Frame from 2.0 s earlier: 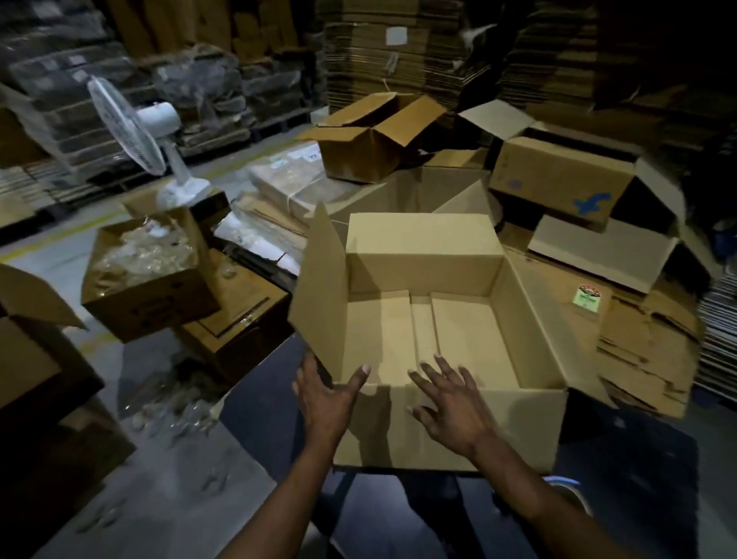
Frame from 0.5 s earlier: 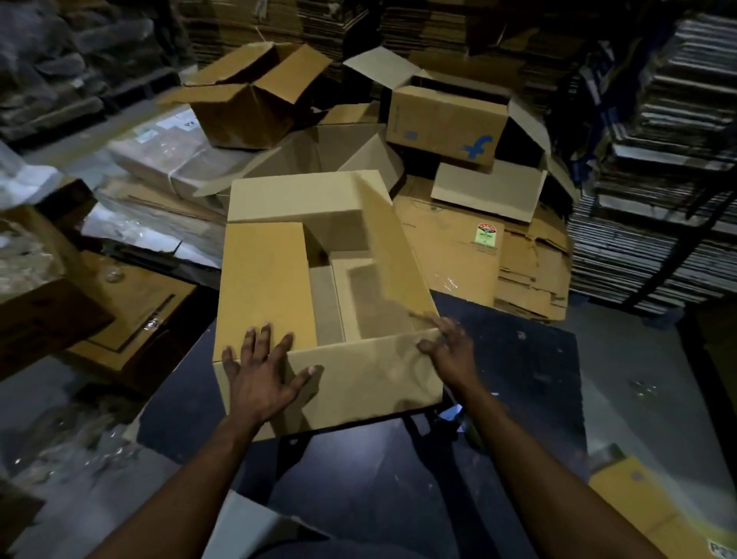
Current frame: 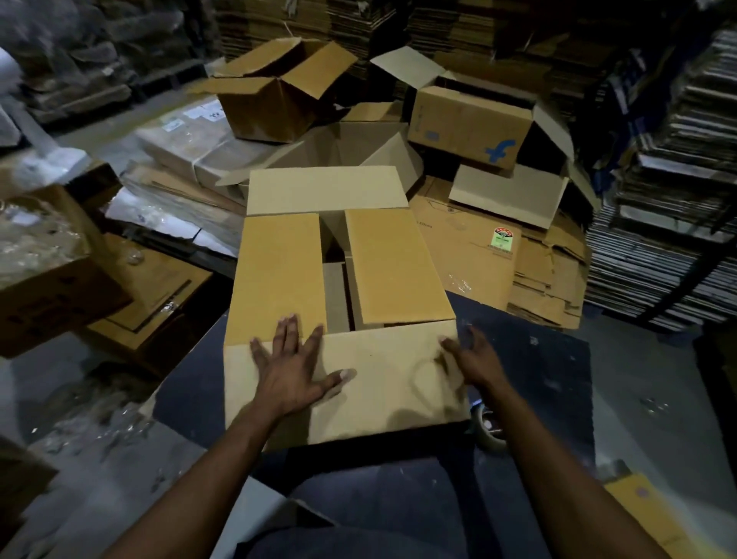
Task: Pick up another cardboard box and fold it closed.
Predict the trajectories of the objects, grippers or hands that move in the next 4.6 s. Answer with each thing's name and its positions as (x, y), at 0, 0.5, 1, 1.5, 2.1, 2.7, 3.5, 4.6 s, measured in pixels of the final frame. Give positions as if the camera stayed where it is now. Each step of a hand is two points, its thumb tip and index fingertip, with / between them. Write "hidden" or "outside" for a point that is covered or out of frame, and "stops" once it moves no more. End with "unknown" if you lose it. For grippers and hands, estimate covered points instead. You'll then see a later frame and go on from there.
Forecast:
yellow-brown cardboard box: (337, 311) (336, 281) (334, 300) (334, 312) (327, 299) (314, 310) (323, 325) (336, 330)
blue tape dispenser with clear tape roll: (487, 424) (487, 424) (487, 424) (487, 424) (487, 424) (487, 424) (487, 424) (509, 401)
left hand: (345, 363)/(318, 319) (350, 295)/(340, 271) (353, 297)/(333, 258) (357, 317)/(337, 266) (355, 312)/(332, 262) (337, 300)/(306, 243) (322, 323)/(322, 292) (363, 324)/(358, 312)
right hand: (441, 330)/(466, 319) (478, 272)/(455, 299) (427, 356)/(436, 330) (365, 235)/(389, 204) (342, 197)/(369, 188) (348, 267)/(367, 230) (361, 322)/(380, 300) (516, 399)/(510, 382)

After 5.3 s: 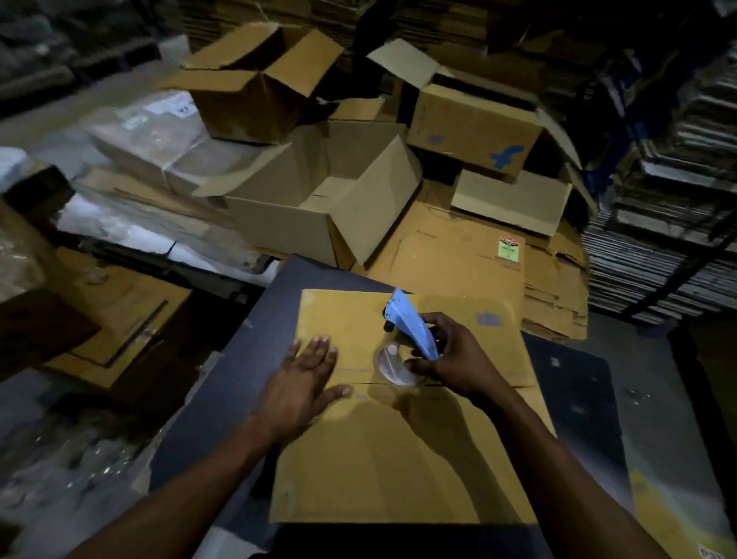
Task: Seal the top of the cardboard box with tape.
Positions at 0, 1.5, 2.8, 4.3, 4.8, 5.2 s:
yellow-brown cardboard box: (403, 403) (381, 394) (342, 390) (369, 403) (368, 397) (368, 393)
blue tape dispenser with clear tape roll: (407, 343) (356, 356) (331, 375) (356, 381) (393, 395) (392, 392)
left hand: (347, 382)/(332, 344) (241, 341)/(249, 350) (289, 373)/(273, 346) (321, 413)/(323, 347) (320, 414)/(326, 346) (379, 442)/(371, 366)
right hand: (410, 362)/(412, 318) (384, 374)/(351, 335) (347, 389)/(331, 362) (372, 388)/(352, 356) (394, 392)/(415, 378) (392, 385)/(404, 375)

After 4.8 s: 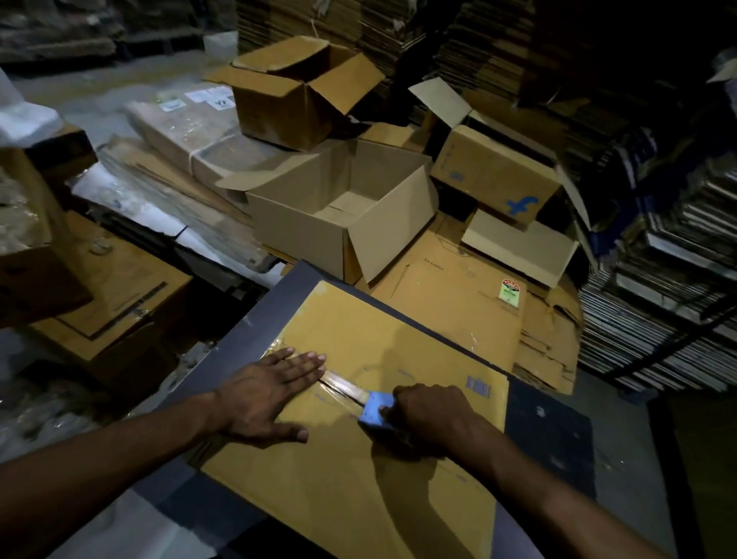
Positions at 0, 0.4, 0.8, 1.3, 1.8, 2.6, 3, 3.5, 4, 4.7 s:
yellow-brown cardboard box: (363, 415) (362, 412) (322, 412) (326, 409) (323, 414) (352, 424) (392, 445) (423, 470) (436, 477) (454, 480)
blue tape dispenser with clear tape roll: (386, 417) (384, 415) (329, 395) (399, 436) (417, 443) (478, 482) (490, 508) (492, 494) (484, 523) (498, 523)
left hand: (309, 425)/(325, 358) (363, 463)/(366, 385) (292, 422)/(312, 363) (322, 445)/(332, 369) (385, 484)/(383, 403) (437, 490)/(423, 421) (434, 496)/(426, 420) (435, 496)/(427, 426) (428, 500)/(426, 427) (421, 528)/(425, 435)
right hand: (386, 414)/(408, 404) (385, 407)/(396, 400) (348, 401)/(337, 379) (401, 433)/(405, 421) (415, 439)/(424, 426) (490, 485)/(481, 471) (500, 507)/(503, 501) (458, 503)/(450, 489) (493, 518)/(477, 488) (419, 542)/(460, 477)

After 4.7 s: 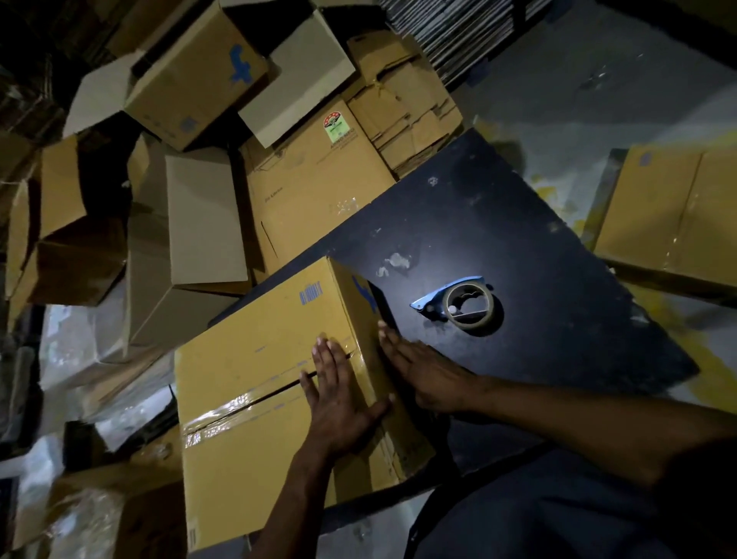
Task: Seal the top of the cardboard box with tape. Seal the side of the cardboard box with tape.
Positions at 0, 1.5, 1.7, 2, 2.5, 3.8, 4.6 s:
yellow-brown cardboard box: (288, 398) hidden (183, 445) (186, 439) (248, 385) (244, 360) (227, 361)
blue tape dispenser with clear tape roll: (461, 302) (461, 302) (461, 302) (461, 302) (461, 302) (451, 307) (349, 402)
left hand: (390, 391)/(337, 338) (174, 467)/(164, 447) (191, 451)/(181, 428) (193, 438)/(194, 416) (210, 368)/(202, 344) (332, 404)/(303, 377) (301, 403)/(338, 404)

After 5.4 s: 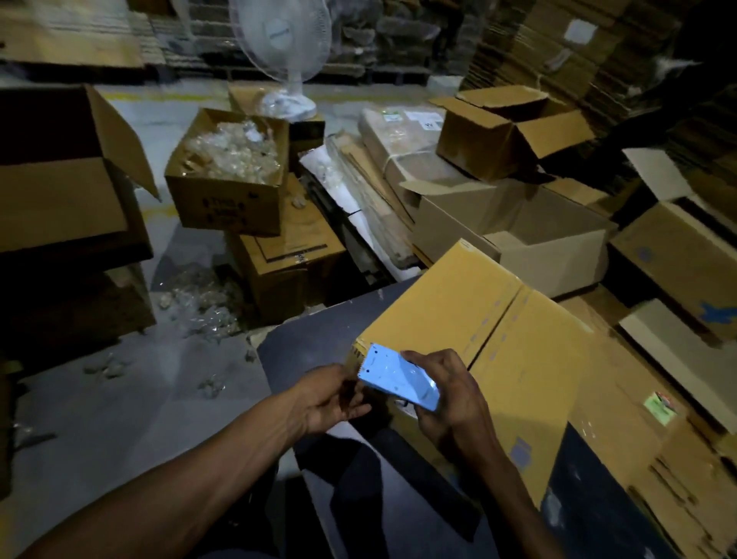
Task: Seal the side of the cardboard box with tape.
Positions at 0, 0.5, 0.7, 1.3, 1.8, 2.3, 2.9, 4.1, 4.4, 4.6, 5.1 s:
blue tape dispenser with clear tape roll: (401, 384) (391, 340) (392, 345) (393, 354) (398, 359) (397, 356) (426, 364) (396, 362) stops
left hand: (360, 378)/(370, 378) (355, 313)/(367, 346) (356, 317)/(369, 330) (354, 319)/(365, 321) (372, 314)/(375, 332) (369, 328)/(365, 340) (330, 311)/(328, 323) (346, 344)/(337, 355) (349, 351)/(332, 365) (344, 340)/(347, 324) (376, 378)/(389, 333)
right hand: (414, 392)/(406, 347) (399, 356)/(398, 309) (396, 359)/(397, 312) (390, 361)/(404, 319) (392, 368)/(406, 323) (389, 367)/(403, 322) (431, 380)/(434, 331) (406, 379)/(399, 350) (405, 383)/(397, 354) (404, 381)/(394, 349) (404, 374)/(395, 350)

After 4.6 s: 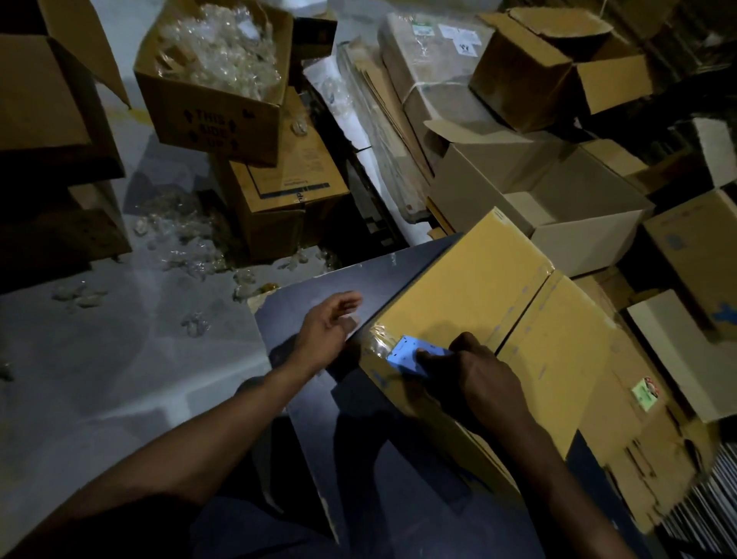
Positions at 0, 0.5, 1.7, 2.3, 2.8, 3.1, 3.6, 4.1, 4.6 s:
yellow-brown cardboard box: (497, 343) (500, 343) (483, 341) (480, 347) (479, 343) (487, 353) (501, 373) (500, 365) (495, 358)
blue tape dispenser with clear tape roll: (419, 361) (422, 363) (484, 438) (557, 524) (585, 556) outside outside outside outside
left hand: (359, 319)/(362, 299) (391, 364)/(411, 318) (406, 379)/(442, 375) (423, 416)/(448, 378) (472, 483)/(511, 448) unknown
right hand: (427, 378)/(419, 340) (429, 372)/(419, 341) (494, 450)/(490, 407) (551, 495)/(582, 515) (596, 548)/(579, 517) outside outside/(553, 544) outside/(515, 557) outside/(533, 529)

